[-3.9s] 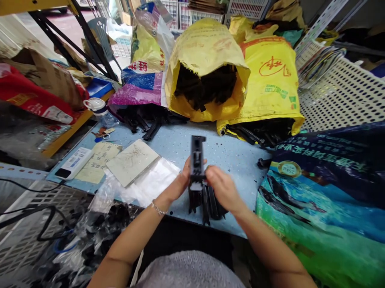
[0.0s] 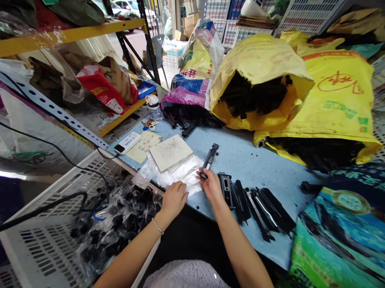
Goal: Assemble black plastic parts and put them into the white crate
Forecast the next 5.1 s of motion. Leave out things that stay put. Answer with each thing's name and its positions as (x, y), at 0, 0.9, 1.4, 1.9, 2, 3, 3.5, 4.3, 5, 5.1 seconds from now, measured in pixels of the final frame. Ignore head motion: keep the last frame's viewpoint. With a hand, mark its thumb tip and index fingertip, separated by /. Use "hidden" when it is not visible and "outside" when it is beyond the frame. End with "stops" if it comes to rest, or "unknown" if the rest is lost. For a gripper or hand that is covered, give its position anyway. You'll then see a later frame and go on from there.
black plastic assembly: (209, 161) (209, 170) (193, 182) hidden hidden hidden hidden hidden hidden hidden
black slotted plastic assembly: (226, 190) (226, 190) (226, 190) (225, 195) (224, 195) (204, 172) (192, 166) (199, 166) (198, 178) (195, 183)
small clear plastic bag: (188, 179) (191, 173) (192, 175) (132, 204) (132, 204) hidden hidden hidden hidden hidden
small clear plastic bag: hidden hidden hidden hidden hidden (189, 175) (187, 177) (188, 175) (196, 171) (193, 174)
left hand: (189, 191)/(191, 183) (180, 170)/(188, 163) (189, 208)/(207, 195) (134, 214)/(134, 215) (140, 211)/(140, 212) (183, 172)/(186, 173) (190, 173)/(186, 168) (186, 171)/(185, 173) (193, 202)/(208, 187) (191, 203)/(203, 187)
right hand: (202, 169)/(202, 169) (206, 187)/(204, 181) (189, 203)/(189, 190) (230, 186)/(216, 176) (228, 185)/(214, 178) (201, 178)/(199, 174) (197, 179)/(194, 173) (199, 177)/(196, 175) unknown

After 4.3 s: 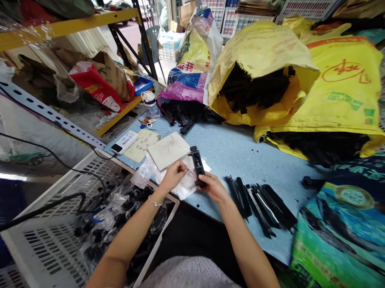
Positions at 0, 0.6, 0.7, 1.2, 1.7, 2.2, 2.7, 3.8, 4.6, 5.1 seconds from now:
black slotted plastic assembly: (198, 166) (198, 178) (194, 183) hidden hidden hidden hidden hidden hidden hidden
black plastic assembly: (238, 196) (238, 196) (238, 196) (236, 201) (209, 199) (196, 165) (204, 171) hidden hidden hidden
black plastic assembly: (260, 210) (260, 210) (260, 210) (260, 210) (260, 210) (260, 210) (260, 210) (261, 212) (213, 179) (201, 179)
small clear plastic bag: (188, 174) (196, 171) (192, 173) (130, 203) hidden hidden hidden hidden hidden hidden
small clear plastic bag: hidden hidden hidden hidden (196, 171) (189, 178) (190, 177) (137, 212) hidden hidden
left hand: (186, 171)/(184, 173) (193, 202)/(208, 187) (191, 204)/(203, 187) (132, 215)/(135, 214) (193, 175)/(193, 177) (191, 174)/(186, 176) (181, 169)/(189, 165) (123, 225)/(139, 217) (193, 173)/(190, 175) (182, 171)/(192, 163)

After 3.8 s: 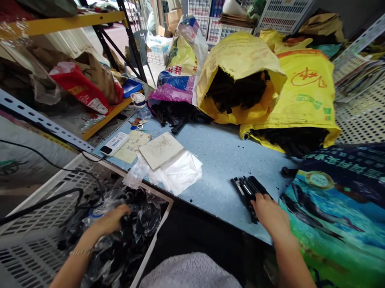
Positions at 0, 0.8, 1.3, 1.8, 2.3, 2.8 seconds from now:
black plastic assembly: (246, 198) (202, 171) (192, 173) (187, 190) (171, 200) hidden
black plastic assembly: (260, 190) (260, 190) (260, 190) (260, 190) (260, 190) (239, 188)
small clear plastic bag: hidden (185, 171) (182, 172) (184, 170) (168, 191) (127, 212)
left hand: (115, 227)/(131, 218) (185, 169)/(182, 172) (174, 169)/(183, 160) (170, 184)/(179, 170) (173, 221)/(186, 209) (127, 216)/(124, 219)
right hand: (250, 200)/(250, 197) (204, 179)/(200, 176) (196, 180)/(194, 175) (191, 192)/(188, 186) (190, 209)/(184, 203) (242, 192)/(230, 189)

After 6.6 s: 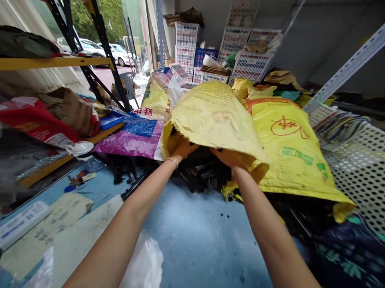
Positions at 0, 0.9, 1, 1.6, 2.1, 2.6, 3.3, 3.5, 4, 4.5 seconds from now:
black plastic part: hidden (200, 254) outside outside outside outside hidden outside outside hidden
left hand: (199, 139)/(197, 134) (213, 280)/(199, 248) outside outside outside outside outside outside outside outside
right hand: (213, 149)/(218, 144) outside/(239, 260) outside outside outside outside outside outside (205, 268)/(192, 251) outside

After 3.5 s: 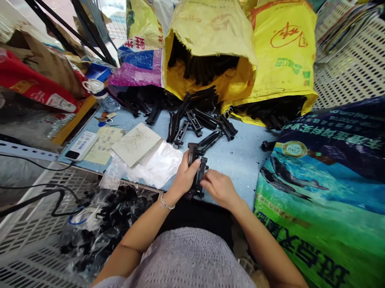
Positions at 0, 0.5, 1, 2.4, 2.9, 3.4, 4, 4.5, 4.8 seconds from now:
black plastic part: (196, 191) (194, 181) hidden hidden hidden hidden hidden hidden hidden
black plastic part: (197, 170) (204, 182) hidden hidden hidden hidden hidden hidden hidden
black plastic part: (209, 142) (206, 144) (192, 153) hidden hidden hidden hidden hidden hidden
black plastic part: (227, 127) (227, 127) (227, 127) hidden (189, 158) (180, 159) hidden hidden hidden
black slotted plastic part: (194, 123) (194, 123) (194, 123) (194, 123) (194, 123) (194, 123) (197, 135) (192, 159) (186, 159)
left hand: (201, 160)/(199, 152) (194, 167)/(189, 172) (200, 162)/(192, 146) unknown
right hand: (201, 179)/(204, 184) (211, 144)/(202, 139) (211, 157)/(204, 150) (219, 164)/(212, 167) (196, 174)/(200, 176) (198, 161)/(200, 169) (199, 146)/(202, 144) (203, 145)/(204, 158) (192, 178)/(194, 188)

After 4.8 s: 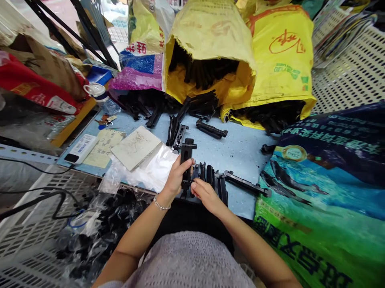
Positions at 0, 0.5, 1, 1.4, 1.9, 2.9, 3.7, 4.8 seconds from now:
black plastic part: (245, 184) (216, 164) (211, 172) (188, 161) (192, 176) hidden hidden hidden
black plastic part: (211, 129) (211, 129) (211, 129) (211, 129) (211, 129) (192, 172) (194, 168) (181, 199)
left hand: (191, 160)/(192, 161) (182, 169)/(210, 179) (212, 219)/(216, 191) (187, 179)/(189, 182) (199, 190)/(200, 180) unknown
right hand: (193, 183)/(195, 194) (223, 154)/(224, 166) (215, 157)/(217, 169) (224, 170)/(220, 170) (233, 163)/(237, 158) (201, 160)/(204, 170) (209, 176)/(204, 176) (194, 209)/(191, 198)

